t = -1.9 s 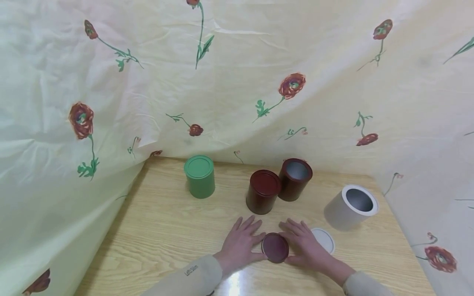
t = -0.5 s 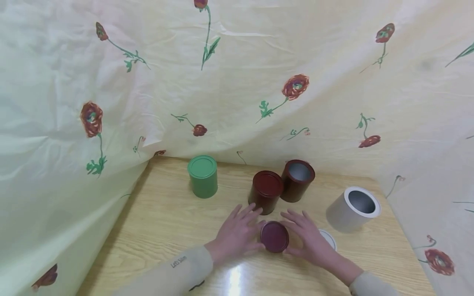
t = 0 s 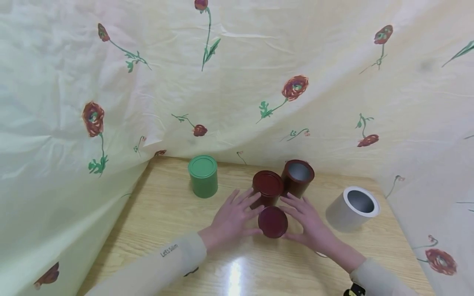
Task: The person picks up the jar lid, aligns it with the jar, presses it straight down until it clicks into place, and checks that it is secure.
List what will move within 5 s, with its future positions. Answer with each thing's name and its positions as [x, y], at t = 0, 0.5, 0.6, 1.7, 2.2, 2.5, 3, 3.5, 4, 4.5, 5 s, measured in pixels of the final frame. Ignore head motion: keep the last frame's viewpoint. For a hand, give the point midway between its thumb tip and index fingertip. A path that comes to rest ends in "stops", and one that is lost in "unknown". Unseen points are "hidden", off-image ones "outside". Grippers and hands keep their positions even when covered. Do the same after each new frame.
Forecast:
dark red round lid: [273, 222] [276, 208] [277, 205] [295, 181] [300, 176] [302, 172] [303, 170] [303, 169] stops
left hand: [271, 220] [274, 206] [276, 203] [293, 179] [299, 173] [301, 170] [303, 168] stops
right hand: [287, 223] [291, 209] [293, 206] [310, 184] [317, 178] [318, 174] [320, 172] [319, 170] stops

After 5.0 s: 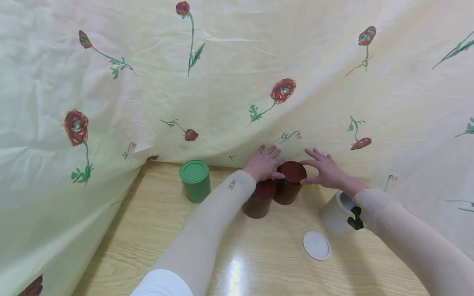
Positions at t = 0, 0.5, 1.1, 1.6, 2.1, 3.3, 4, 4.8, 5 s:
right hand: [308, 173] [307, 174] [307, 174] [307, 172] [306, 172] [305, 175] [309, 175] [322, 197] [328, 202]

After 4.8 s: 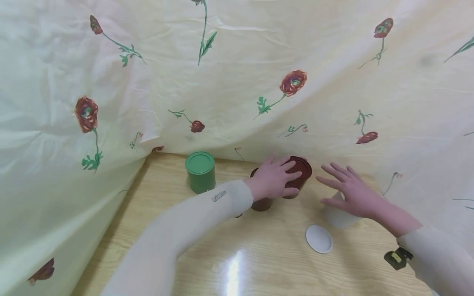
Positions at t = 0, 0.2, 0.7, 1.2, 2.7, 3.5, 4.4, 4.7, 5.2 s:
left hand: [308, 183] [310, 189] [318, 204] [322, 216] [319, 232] [316, 233] [317, 235] stops
right hand: [328, 191] [333, 196] [342, 208] [344, 223] [347, 247] [340, 247] [335, 246] [333, 246] [329, 247]

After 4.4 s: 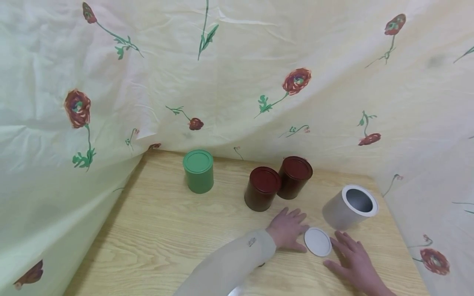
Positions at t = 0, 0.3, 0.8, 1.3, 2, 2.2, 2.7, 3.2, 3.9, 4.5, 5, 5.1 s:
white round lid: [318, 242] [317, 243] [314, 245] [315, 246] [318, 244] [322, 243] [333, 239] [343, 232] [350, 215] [353, 200] [357, 196] [357, 196]
left hand: [316, 240] [316, 241] [316, 243] [314, 244] [317, 242] [321, 240] [333, 236] [341, 228] [348, 212] [352, 197] [357, 194] [358, 194]
right hand: [335, 251] [333, 252] [329, 252] [330, 251] [334, 250] [338, 250] [352, 249] [364, 244] [370, 224] [373, 206] [377, 202] [378, 202]

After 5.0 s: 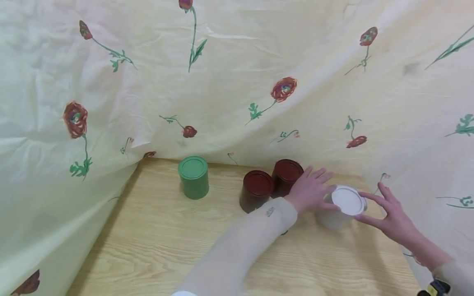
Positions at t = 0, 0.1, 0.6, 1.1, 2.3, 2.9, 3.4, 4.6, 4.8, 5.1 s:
right hand: [367, 207] [367, 207] [373, 207] [372, 207] [367, 201] [368, 201] [367, 202] [362, 200] stops

